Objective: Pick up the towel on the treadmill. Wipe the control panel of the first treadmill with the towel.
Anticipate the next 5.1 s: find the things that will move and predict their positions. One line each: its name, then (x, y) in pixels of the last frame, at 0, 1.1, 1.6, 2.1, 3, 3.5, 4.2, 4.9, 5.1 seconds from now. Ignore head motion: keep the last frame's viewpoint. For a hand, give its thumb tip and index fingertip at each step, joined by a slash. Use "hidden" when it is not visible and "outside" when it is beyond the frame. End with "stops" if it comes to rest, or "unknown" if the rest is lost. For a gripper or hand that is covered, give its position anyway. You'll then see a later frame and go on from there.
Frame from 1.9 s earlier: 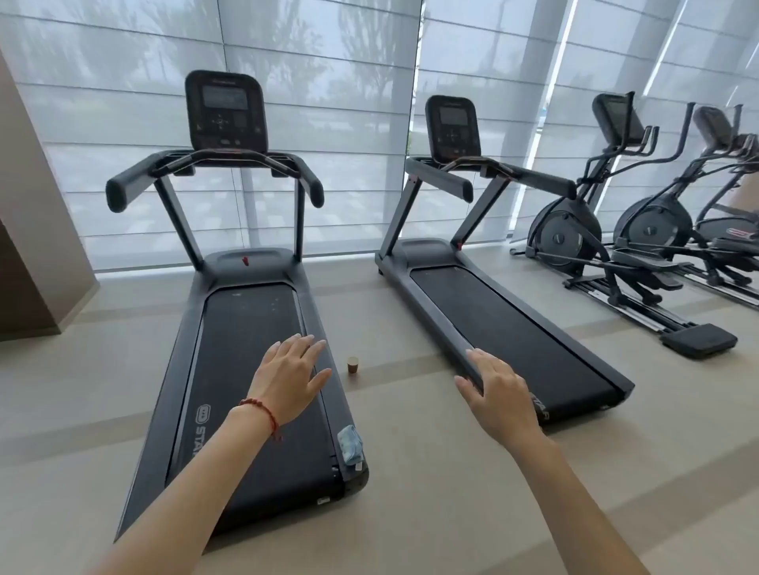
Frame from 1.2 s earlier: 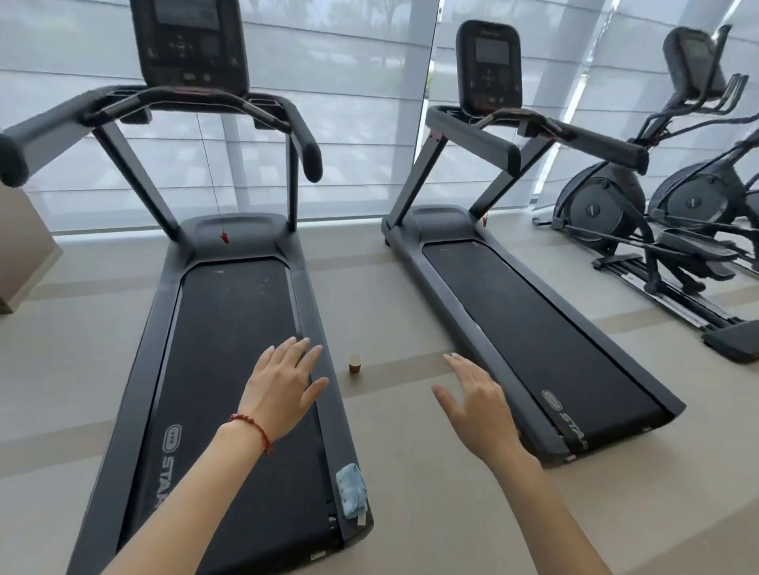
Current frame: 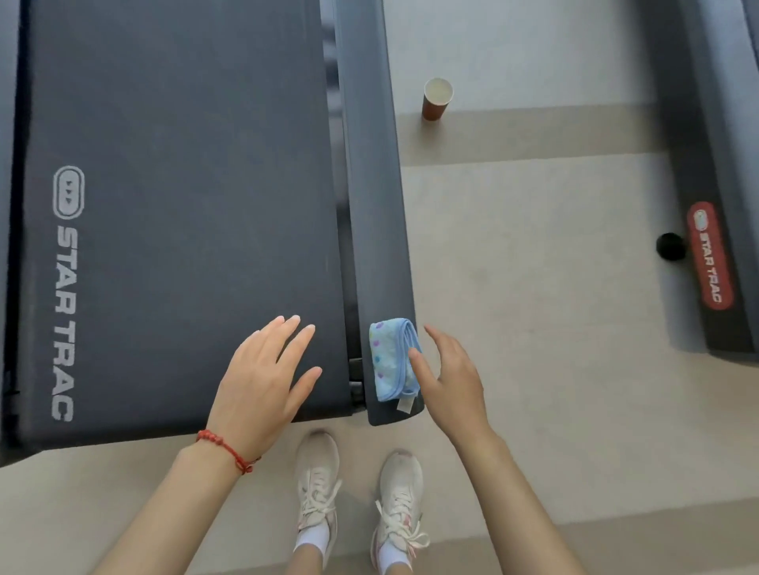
light blue polka-dot towel: (394, 358) (395, 362) (398, 372) (376, 393) hidden hidden hidden hidden hidden
left hand: (319, 353)/(303, 329) (334, 378)/(321, 361) (321, 382)/(308, 363) (184, 401)/(199, 361) unknown
right hand: (414, 348)/(423, 322) (389, 346)/(408, 359) (394, 353)/(403, 354) (370, 353)/(378, 350) unknown

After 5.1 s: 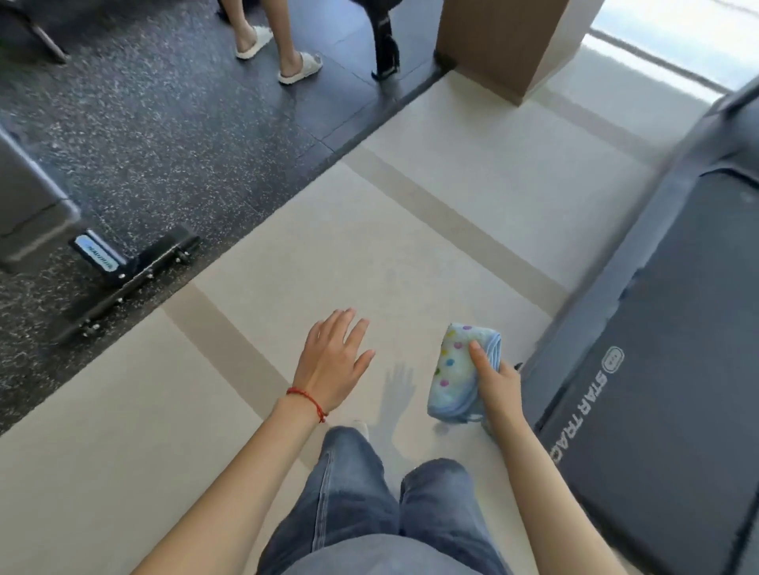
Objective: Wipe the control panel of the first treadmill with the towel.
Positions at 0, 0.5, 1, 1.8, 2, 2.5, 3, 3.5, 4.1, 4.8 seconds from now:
light blue polka-dot towel: (461, 371) (529, 319) (613, 204) (709, 48) (756, 14) outside outside outside outside outside
left hand: (368, 347)/(357, 328) (452, 258)/(439, 250) (550, 146)/(529, 155) outside/(631, 12) outside outside outside outside outside outside
right hand: (468, 344)/(464, 351) (546, 293)/(535, 304) (631, 180)/(620, 192) (730, 25)/(717, 39) outside outside outside outside outside outside

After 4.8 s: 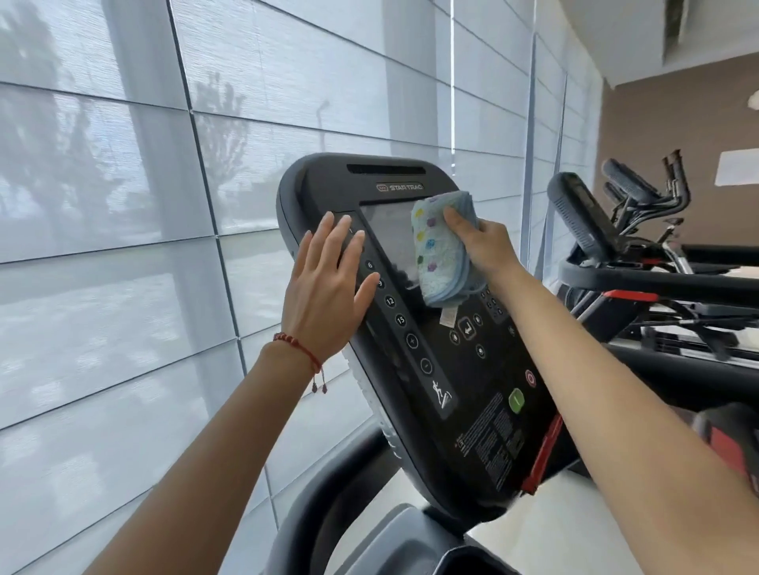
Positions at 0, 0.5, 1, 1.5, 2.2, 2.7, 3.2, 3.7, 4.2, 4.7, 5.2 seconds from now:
light blue polka-dot towel: (445, 248) (424, 250) (425, 224) (395, 233) (457, 217) (423, 244) (457, 219) (411, 241) (401, 301) (399, 303) (359, 235)
left hand: (374, 269)/(353, 235) (380, 274)/(345, 230) (380, 273)/(346, 231) (374, 272)/(346, 231) (374, 272)/(345, 233) (374, 271)/(345, 231) (376, 272)/(348, 232) (375, 275)/(346, 235) (326, 472)/(321, 460) (324, 564)/(335, 537) outside/(343, 573)
right hand: (440, 210)/(442, 229) (418, 222)/(439, 234) (422, 199)/(431, 214) (387, 214)/(399, 227) (459, 196)/(461, 213) (418, 226)/(427, 240) (458, 194)/(458, 212) (402, 212)/(408, 234) (393, 269)/(405, 285) (391, 276)/(397, 285) (348, 204)/(361, 220)

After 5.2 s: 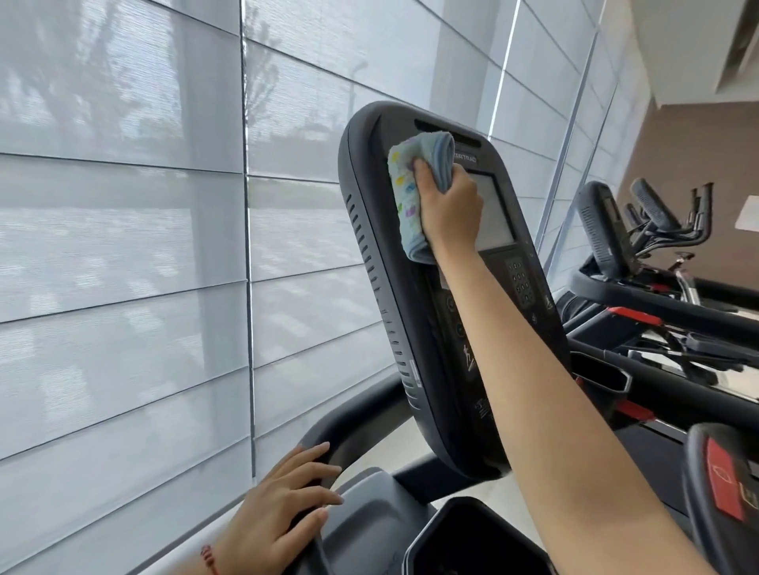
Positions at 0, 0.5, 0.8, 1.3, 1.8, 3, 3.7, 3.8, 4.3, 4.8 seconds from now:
light blue polka-dot towel: (419, 193) (458, 300) (435, 208) (483, 370) (474, 321) (544, 282) (540, 323) (558, 328) (528, 351) (508, 361)
left hand: (329, 501)/(350, 502) (332, 499)/(350, 502) (334, 492)/(349, 500) (343, 502)/(353, 476) (449, 334)/(437, 288) (450, 326)/(438, 284) (456, 325)/(442, 286) (458, 330)/(445, 293) stops
right hand: (418, 158)/(423, 179) (451, 270)/(456, 284) (431, 188)/(436, 202) (479, 344)/(481, 345) (476, 294)/(480, 308) (550, 262)/(546, 279) (543, 304)/(543, 322) (563, 309)/(560, 327) (527, 329)/(527, 336) (511, 336)/(511, 354)

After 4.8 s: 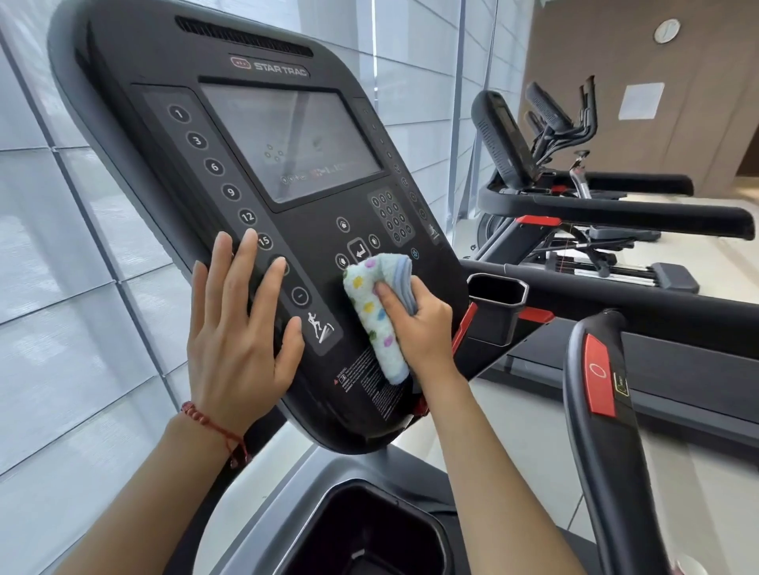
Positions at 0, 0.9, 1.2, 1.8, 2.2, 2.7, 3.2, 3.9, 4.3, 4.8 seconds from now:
light blue polka-dot towel: (379, 313) (440, 221) (406, 172) (389, 136) (452, 241) (396, 245) (361, 276) outside hidden hidden
left hand: (291, 304)/(272, 256) (260, 208)/(252, 174) (262, 211)/(253, 187) (259, 211)/(252, 187) (256, 213)/(249, 188) (246, 215)/(246, 195) (253, 304)/(231, 251) outside outside unknown
right hand: (376, 285)/(385, 303) (439, 196)/(438, 214) (406, 148)/(408, 168) (387, 115)/(391, 137) (448, 219)/(446, 240) (390, 218)/(391, 232) (349, 243)/(362, 257) (233, 528)/(275, 516) unknown

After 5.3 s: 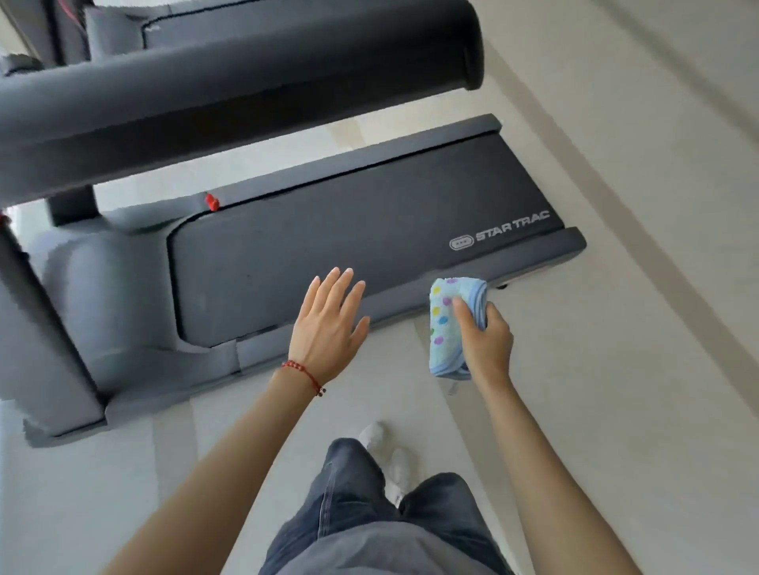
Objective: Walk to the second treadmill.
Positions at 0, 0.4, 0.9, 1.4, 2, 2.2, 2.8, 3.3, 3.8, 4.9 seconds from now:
light blue polka-dot towel: (455, 326) (540, 378) (641, 413) outside outside outside outside outside outside outside
left hand: (364, 315)/(353, 289) (464, 310)/(461, 288) (581, 320)/(577, 303) outside/(747, 269) outside outside outside outside outside outside
right hand: (457, 298)/(459, 303) (555, 357)/(550, 362) (665, 398)/(649, 409) outside outside outside outside outside outside outside

